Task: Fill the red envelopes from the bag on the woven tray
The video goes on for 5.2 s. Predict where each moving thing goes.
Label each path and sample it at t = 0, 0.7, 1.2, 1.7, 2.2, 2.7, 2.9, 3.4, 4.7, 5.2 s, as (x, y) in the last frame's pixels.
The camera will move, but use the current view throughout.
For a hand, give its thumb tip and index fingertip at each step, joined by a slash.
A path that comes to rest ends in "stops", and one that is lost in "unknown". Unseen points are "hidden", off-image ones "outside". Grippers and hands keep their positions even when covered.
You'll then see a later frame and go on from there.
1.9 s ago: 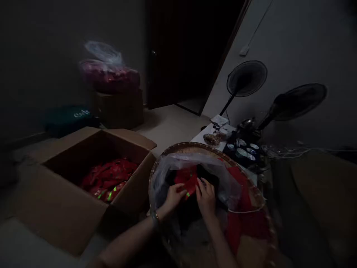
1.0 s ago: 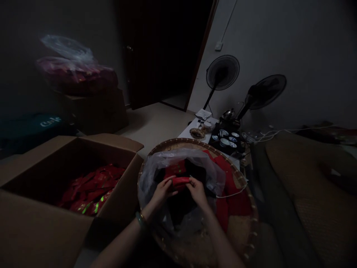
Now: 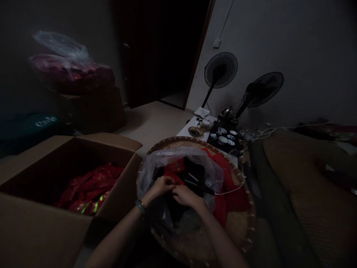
left hand: (174, 186)/(175, 184) (169, 183)/(173, 182) (167, 183)/(173, 183) unknown
right hand: (175, 196)/(173, 198) (185, 202)/(180, 193) (181, 210)/(176, 197) (184, 198)/(181, 195) (189, 183)/(185, 180) (183, 192)/(183, 186) (184, 197)/(182, 188) (182, 189)/(181, 179) (182, 189)/(177, 181) (183, 188)/(177, 187)

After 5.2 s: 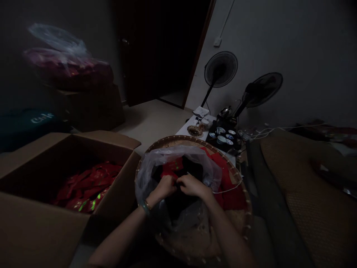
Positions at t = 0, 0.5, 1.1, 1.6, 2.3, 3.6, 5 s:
left hand: (173, 187)/(178, 186) (173, 183)/(177, 175) (170, 185)/(176, 172) (169, 186)/(175, 183) (170, 188)/(177, 183) (172, 189)/(180, 184) (178, 198)/(178, 193)
right hand: (182, 187)/(175, 185) (180, 189)/(174, 186) (180, 183)/(174, 179) (189, 195)/(186, 184) (188, 191)/(187, 190) (180, 191)/(179, 185) (182, 184)/(182, 182)

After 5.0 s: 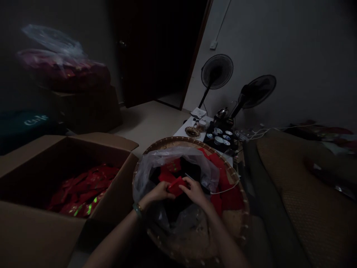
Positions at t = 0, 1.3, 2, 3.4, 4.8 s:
red envelope with gold print: (176, 187) (173, 195) (173, 193) (179, 187) (183, 191)
left hand: (176, 199)/(176, 194) (177, 182)/(175, 189) (174, 181)/(174, 182) (186, 189)/(184, 186) (181, 179)/(189, 191)
right hand: (180, 185)/(180, 184) (178, 185)/(177, 183) (178, 181)/(180, 182) (193, 183)/(191, 175) (189, 180)/(187, 178)

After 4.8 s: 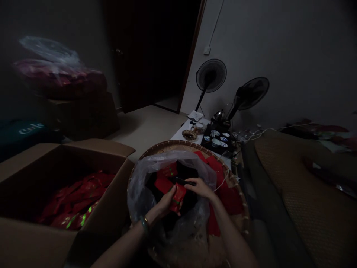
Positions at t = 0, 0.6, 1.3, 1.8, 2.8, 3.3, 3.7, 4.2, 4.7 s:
red envelope with gold print: (178, 198) (178, 198) (175, 193) (175, 198) (170, 196) (176, 191) (104, 153) hidden hidden
red envelope with gold print: hidden hidden hidden hidden (160, 181) (160, 181) (166, 187) (166, 188) (168, 197)
left hand: (176, 185)/(184, 198) (177, 185)/(184, 197) (173, 183)/(180, 193) (179, 205)/(179, 203) (169, 186)/(170, 186) (159, 184)/(163, 183) (161, 186)/(165, 181) (158, 188)/(161, 180) (164, 189)/(164, 188)
right hand: (185, 186)/(183, 183) (184, 183)/(184, 181) (188, 187)/(190, 180) (177, 181)/(177, 184) (171, 198)/(173, 193) (177, 198)/(178, 194) (163, 177)/(163, 165) (171, 199)/(169, 189) (169, 196)/(170, 194)

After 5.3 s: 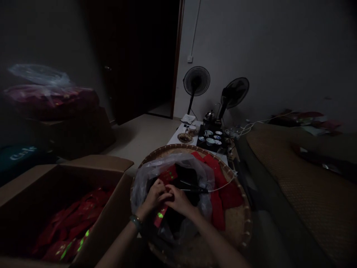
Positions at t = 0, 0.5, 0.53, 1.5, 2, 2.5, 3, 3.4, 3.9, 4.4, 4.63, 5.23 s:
red envelope with gold print: (161, 212) (171, 185) (172, 186) (168, 194) (165, 194) (163, 193) (161, 193) (159, 191) stops
left hand: (171, 193)/(168, 197) (175, 189)/(174, 183) (174, 189)/(174, 181) (170, 197)/(174, 181) (165, 193)/(170, 180) (164, 194)/(168, 182) (163, 187)/(164, 188) (157, 189)/(164, 184) (157, 188)/(163, 184) (160, 189)/(165, 184) stops
right hand: (167, 201)/(164, 188) (174, 191)/(171, 192) (175, 190)/(171, 190) (170, 190)/(166, 192) (189, 176)/(181, 172) (188, 175)/(182, 173) (188, 177)/(183, 172) (186, 178)/(181, 171) (186, 174)/(185, 169) (183, 177)/(180, 173) (172, 187)/(169, 179) (168, 192)/(164, 182)

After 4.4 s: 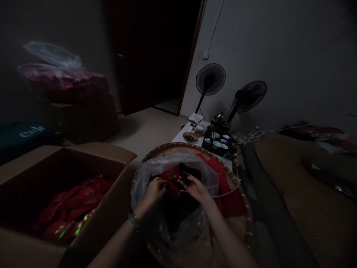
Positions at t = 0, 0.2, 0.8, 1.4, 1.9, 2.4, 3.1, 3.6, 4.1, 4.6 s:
right hand: (188, 178)/(185, 174) (177, 188)/(174, 178) (171, 192)/(168, 181) (172, 193)/(167, 185) (172, 192)/(167, 188) (173, 191)/(163, 183) (173, 191)/(161, 181) (169, 198)/(163, 180) (174, 191)/(164, 179) (172, 188)/(169, 186)

